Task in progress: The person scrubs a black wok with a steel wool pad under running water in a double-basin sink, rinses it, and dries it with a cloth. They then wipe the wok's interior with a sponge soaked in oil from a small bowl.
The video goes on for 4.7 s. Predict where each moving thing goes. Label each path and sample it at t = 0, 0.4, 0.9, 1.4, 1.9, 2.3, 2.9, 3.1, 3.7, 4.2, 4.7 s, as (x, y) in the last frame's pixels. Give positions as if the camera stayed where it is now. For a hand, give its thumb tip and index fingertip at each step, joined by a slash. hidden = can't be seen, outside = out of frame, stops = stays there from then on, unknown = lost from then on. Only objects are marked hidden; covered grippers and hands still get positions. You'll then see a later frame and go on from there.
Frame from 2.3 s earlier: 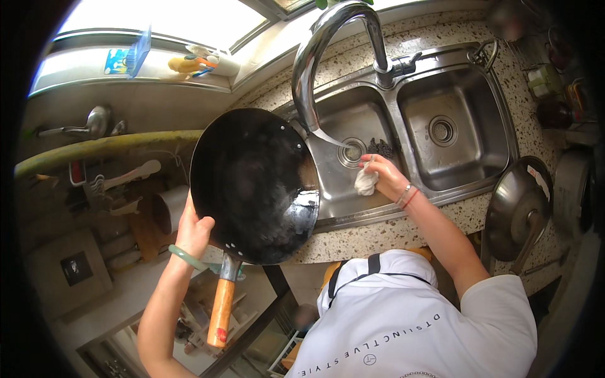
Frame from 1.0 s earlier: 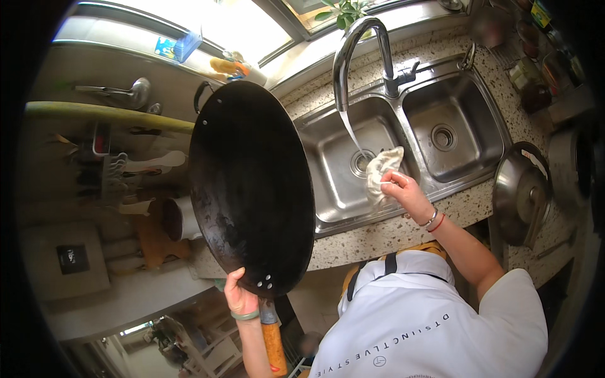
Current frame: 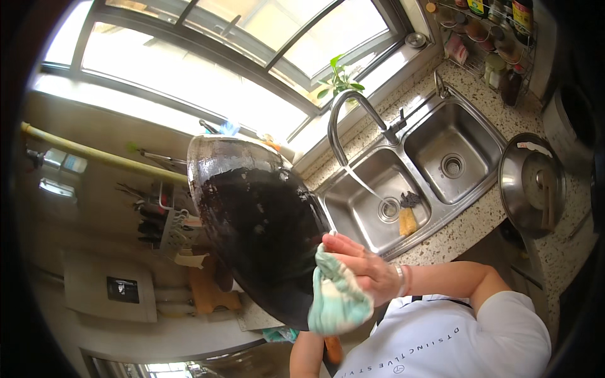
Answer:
black wok with wooden handle: (260, 227) (237, 214) (248, 228) (247, 237) (219, 243) (212, 242) (337, 211) (341, 201) (341, 206) (359, 175) (342, 191)
white and green cloth: (336, 298) (272, 161) (326, 253) (210, 125) (317, 264) (246, 145) hidden hidden hidden hidden hidden
left hand: (302, 275)/(313, 263) (296, 271)/(305, 258) (292, 261)/(299, 248) (288, 260)/(293, 247) (283, 256)/(287, 243) (280, 254)/(282, 241) (286, 269)/(287, 252) (294, 263)/(298, 245) (283, 263)/(283, 247) (294, 250)/(291, 230) (285, 254)/(282, 236)
right hand: (335, 303)/(330, 275) (276, 200)/(268, 172) (304, 275)/(292, 255) (215, 127)/(208, 129) (299, 303)/(289, 272) (250, 155)/(243, 168) (352, 174)/(335, 181) (294, 124)/(282, 130) (406, 190)/(394, 196) (339, 146)/(331, 152) (438, 188)/(421, 191)

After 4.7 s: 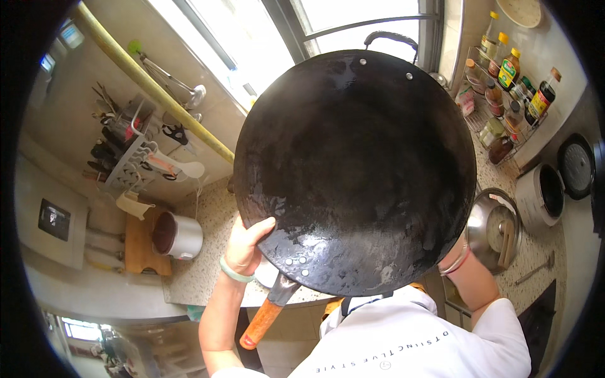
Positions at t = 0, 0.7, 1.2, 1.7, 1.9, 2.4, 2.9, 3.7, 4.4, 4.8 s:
black wok with wooden handle: (354, 173) (355, 167) (366, 187) (449, 227) (489, 277) (520, 346) (540, 327) (542, 319) (547, 323) (547, 323)
white and green cloth: hidden hidden hidden (416, 343) (434, 376) outside outside (512, 372) hidden (556, 308)
left hand: (273, 222)/(271, 202) (274, 215)/(278, 197) (271, 222)/(275, 202) (371, 240)/(383, 214) (428, 277)/(442, 254) (501, 341)/(512, 324) (527, 329)/(534, 315) (531, 322)/(537, 309) (554, 303)/(566, 288) (554, 292)/(566, 277)
right hand: (432, 200)/(414, 199) (369, 188)/(351, 188) (470, 227)/(439, 202) (450, 321)/(452, 309) (470, 359)/(461, 355) outside (523, 370)/(517, 373) (531, 358)/(523, 362) unknown

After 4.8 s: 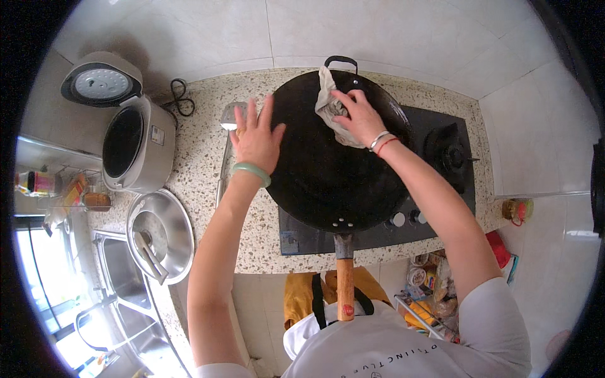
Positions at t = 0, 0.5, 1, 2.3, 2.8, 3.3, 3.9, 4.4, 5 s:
white and green cloth: (334, 109) (312, 160) (324, 75) (328, 224) (353, 99) (323, 215) (322, 176) (358, 94) (312, 179)
left hand: (280, 128)/(266, 96) (259, 118)/(263, 100) (257, 126)/(258, 115) (273, 157)/(260, 139) (280, 171)/(263, 148) (277, 169)/(256, 148) (279, 178)/(260, 161) (283, 178)/(265, 162) (276, 174)/(254, 160)
right hand: (337, 118)/(335, 94) (322, 179)/(315, 163) (323, 97)/(327, 80) (344, 221)/(329, 219) (373, 104)/(361, 104) (335, 203)/(319, 195) (336, 188)/(325, 177) (376, 98)/(368, 99) (330, 167)/(317, 157)

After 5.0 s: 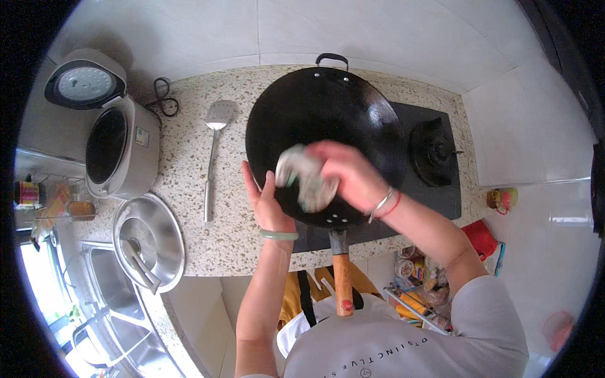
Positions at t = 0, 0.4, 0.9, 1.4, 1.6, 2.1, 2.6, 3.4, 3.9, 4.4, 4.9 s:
white and green cloth: (306, 177) (317, 95) (313, 185) (312, 194) (254, 236) (147, 338) (152, 333) hidden hidden (162, 326) (164, 328)
left hand: (269, 173)/(245, 159) (262, 163)/(254, 147) (253, 172)/(240, 152) (264, 181)/(273, 160) (204, 237)/(213, 211) (143, 347)/(139, 341) (148, 341)/(149, 337) (150, 329)/(152, 325) (156, 328)/(157, 325) (151, 328)/(154, 326) (148, 339)/(149, 336)
right hand: (325, 164)/(311, 155) (322, 119)/(313, 103) (334, 178)/(311, 171) (330, 171)/(310, 172) (249, 208)/(237, 212) (134, 333)/(135, 327) (144, 328)/(144, 326) (145, 333)/(150, 330) (150, 333)/(154, 330) (146, 319)/(151, 315) (152, 349)/(153, 345)

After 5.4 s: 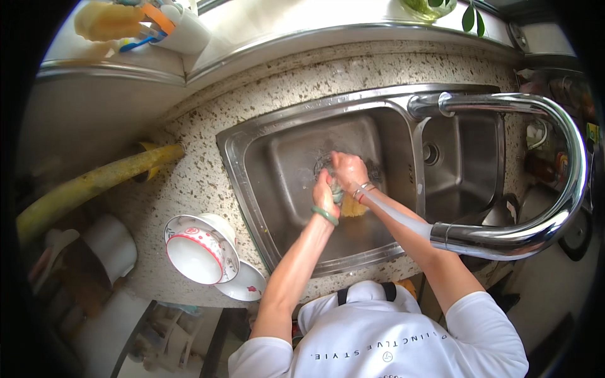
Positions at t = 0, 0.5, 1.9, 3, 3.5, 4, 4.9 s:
white and green cloth: (336, 189) (324, 198) (316, 209) stops
yellow loofah sponge: (353, 206) (353, 206) hidden hidden (360, 217) (377, 227) (481, 116)
left hand: (323, 168)/(331, 174) (311, 181)/(309, 174) (348, 169)/(345, 151) (345, 186)/(336, 169) (347, 211)/(343, 193) (346, 224)/(343, 202) (475, 135)/(458, 101)
right hand: (333, 154)/(336, 164) (350, 200)/(348, 194) (350, 152)/(336, 157) (354, 158)/(348, 173) (362, 209)/(358, 194) (365, 211)/(366, 190) (477, 108)/(469, 98)

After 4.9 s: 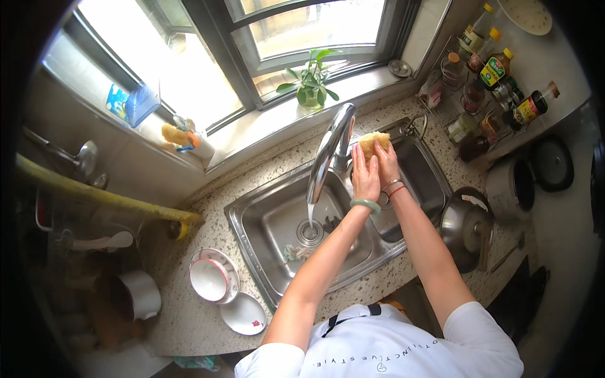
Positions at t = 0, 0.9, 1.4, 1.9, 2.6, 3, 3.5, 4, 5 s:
yellow loofah sponge: (373, 144) (338, 229) (340, 239) (467, 316) outside outside outside outside outside
left hand: (374, 157)/(358, 144) (314, 229)/(305, 221) (313, 228)/(328, 214) (467, 313)/(478, 298) outside outside outside outside outside
right hand: (377, 141)/(373, 138) (334, 225)/(338, 217) (337, 246)/(342, 224) (462, 325)/(473, 309) outside outside outside outside outside

